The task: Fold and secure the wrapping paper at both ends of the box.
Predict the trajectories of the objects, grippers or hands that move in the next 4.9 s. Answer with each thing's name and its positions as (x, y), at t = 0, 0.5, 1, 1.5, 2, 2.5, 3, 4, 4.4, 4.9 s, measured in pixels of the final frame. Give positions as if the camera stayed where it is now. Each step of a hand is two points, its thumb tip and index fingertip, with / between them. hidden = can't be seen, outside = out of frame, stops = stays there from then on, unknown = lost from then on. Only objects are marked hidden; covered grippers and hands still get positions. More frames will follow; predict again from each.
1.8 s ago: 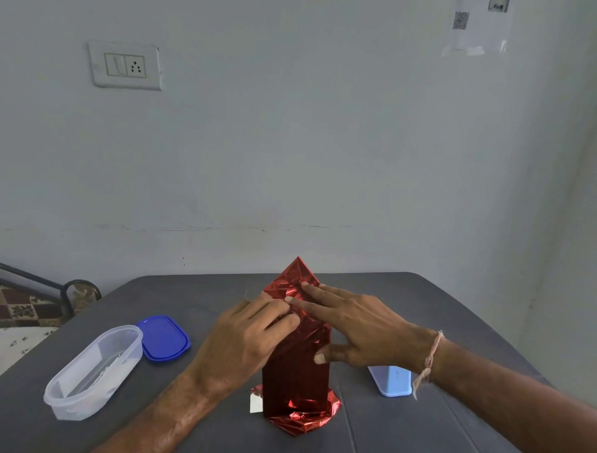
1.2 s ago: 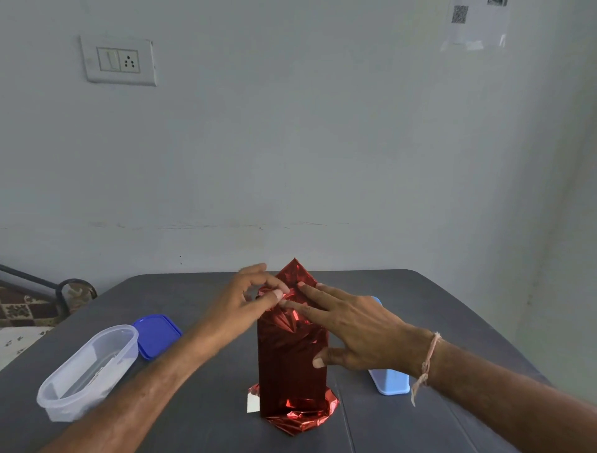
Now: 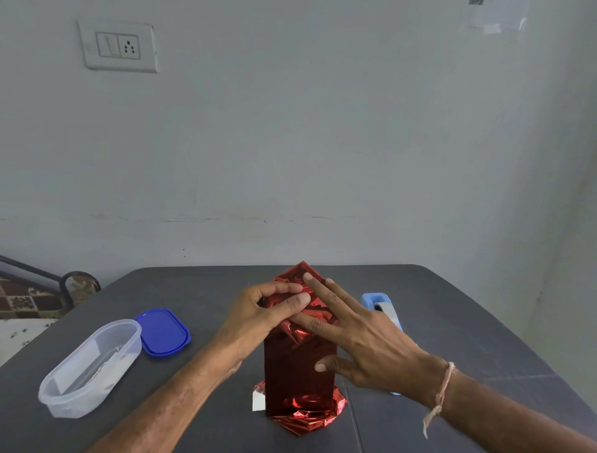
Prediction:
piece of clear tape: hidden hidden hidden hidden hidden hidden hidden (408, 368) (362, 301) (292, 292)
left hand: (304, 295)/(304, 285) (305, 309)/(301, 287) (305, 317)/(300, 290) stops
right hand: (307, 365)/(291, 306) (315, 361)/(296, 313) (309, 361)/(311, 291) (376, 315)/(387, 301) (398, 340)/(408, 344) (404, 346)/(405, 351) (405, 357)/(407, 369) (408, 377)/(405, 383) (361, 307)/(361, 316) (301, 294)/(300, 298)

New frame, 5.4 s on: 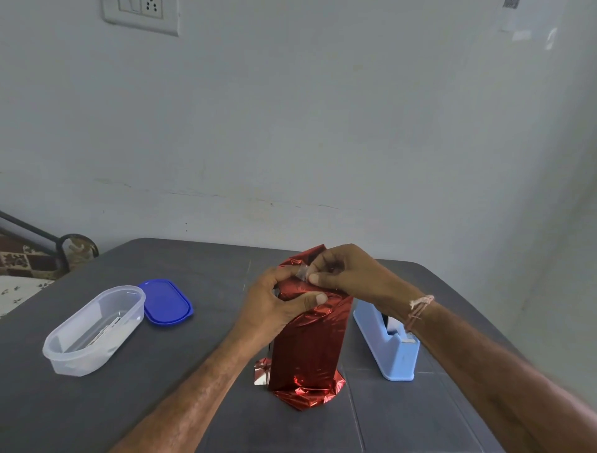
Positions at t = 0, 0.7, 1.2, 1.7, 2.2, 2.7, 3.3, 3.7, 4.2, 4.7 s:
left hand: (324, 294)/(310, 269) (323, 297)/(314, 270) (325, 298)/(316, 271) (324, 298)/(315, 266) (326, 297)/(318, 268) (326, 297)/(319, 271) (318, 276)/(319, 265) (309, 271)/(309, 273) (312, 267)/(308, 271) (308, 270)/(308, 263)
right hand: (312, 278)/(311, 278) (310, 280)/(307, 277) (312, 281)/(307, 276) (312, 277)/(316, 268) (312, 269)/(314, 270) (313, 276)/(312, 270) (315, 277)/(317, 269) stops

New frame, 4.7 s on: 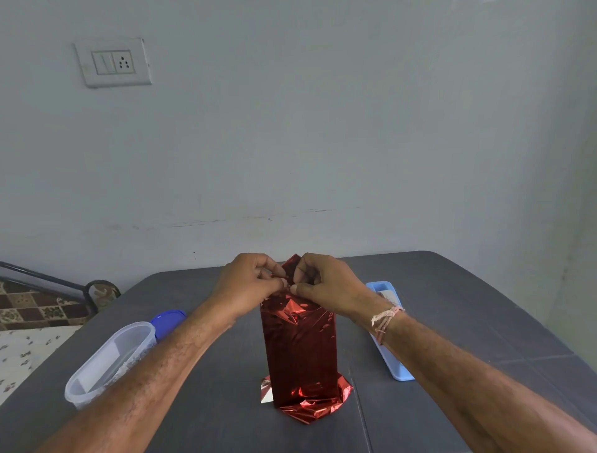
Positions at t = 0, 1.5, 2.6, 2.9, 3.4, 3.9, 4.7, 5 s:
left hand: (286, 284)/(285, 276) (284, 284)/(272, 278) (280, 312)/(276, 295) (282, 296)/(281, 295) (282, 290)/(283, 289) (282, 284)/(282, 282) (282, 282)/(268, 261) (284, 283)/(270, 261)
right hand: (292, 286)/(297, 281) (293, 288)/(295, 282) (313, 306)/(317, 293) (300, 289)/(311, 281) (292, 247)/(292, 258) (305, 249)/(310, 257) (311, 272)/(316, 282) (306, 269)/(313, 282)

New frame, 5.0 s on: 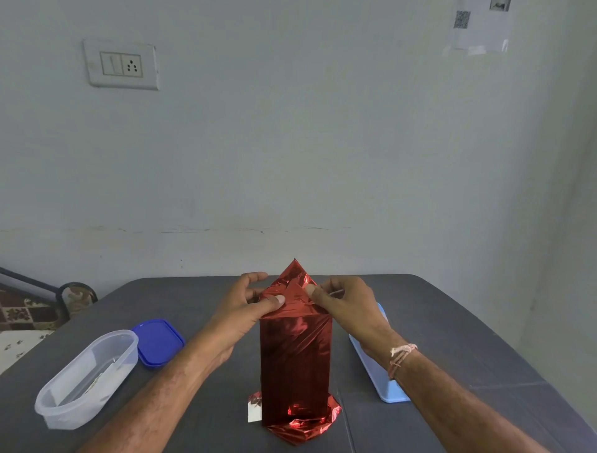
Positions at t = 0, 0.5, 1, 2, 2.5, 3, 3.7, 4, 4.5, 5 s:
piece of clear tape: hidden hidden hidden hidden hidden hidden hidden (401, 367) (395, 373) (303, 287)
left hand: (284, 298)/(270, 275) (299, 290)/(282, 278) (302, 292)/(296, 297) (298, 297)/(294, 297) (298, 296)/(296, 295) (298, 297)/(294, 294) (297, 298)/(294, 297) (297, 297)/(294, 296) (298, 298)/(296, 295) (296, 298)/(290, 302)
right hand: (307, 285)/(313, 299) (306, 294)/(313, 300) (306, 294)/(312, 300) (384, 311)/(383, 313) (390, 347)/(397, 352) (397, 349)/(396, 355) (404, 371)/(400, 382) (403, 372)/(398, 380) (396, 376)/(389, 383) (300, 287)/(326, 299)

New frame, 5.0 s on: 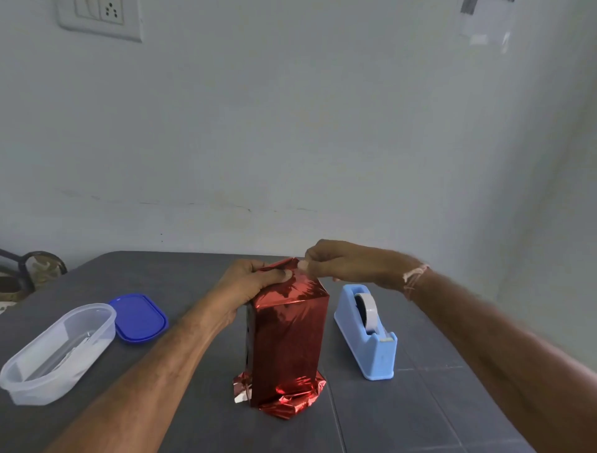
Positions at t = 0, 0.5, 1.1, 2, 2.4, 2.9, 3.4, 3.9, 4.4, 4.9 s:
piece of clear tape: (299, 265) (299, 271) (298, 280) hidden hidden hidden hidden hidden hidden hidden
piece of clear tape: hidden hidden hidden hidden hidden hidden hidden hidden (383, 355) (318, 284)
left hand: (290, 276)/(283, 281) (290, 276)/(284, 277) (291, 275)/(284, 280) (280, 269)/(268, 276) stops
right hand: (297, 265)/(322, 278) (293, 278)/(315, 279) (296, 277)/(323, 285) (301, 271)/(311, 276) (388, 307)/(391, 311) (379, 328)/(385, 333) (385, 339)/(386, 345) (388, 347)/(383, 358) (382, 363)/(381, 370) (322, 281)/(328, 298)

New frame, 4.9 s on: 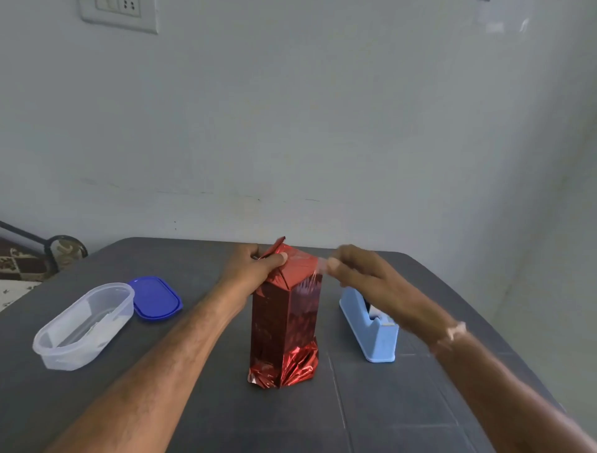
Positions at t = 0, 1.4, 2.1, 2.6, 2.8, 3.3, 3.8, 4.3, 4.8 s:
box wrapped in red foil paper: (285, 316) (283, 320) (285, 319) (290, 320) (294, 319) stops
left hand: (286, 256)/(276, 261) (287, 255)/(275, 263) (286, 254)/(275, 264) (297, 260)/(288, 262) (301, 258)/(293, 261) (297, 280)/(285, 261) (294, 277)/(281, 252) (290, 269)/(298, 259) (289, 271)/(291, 264)

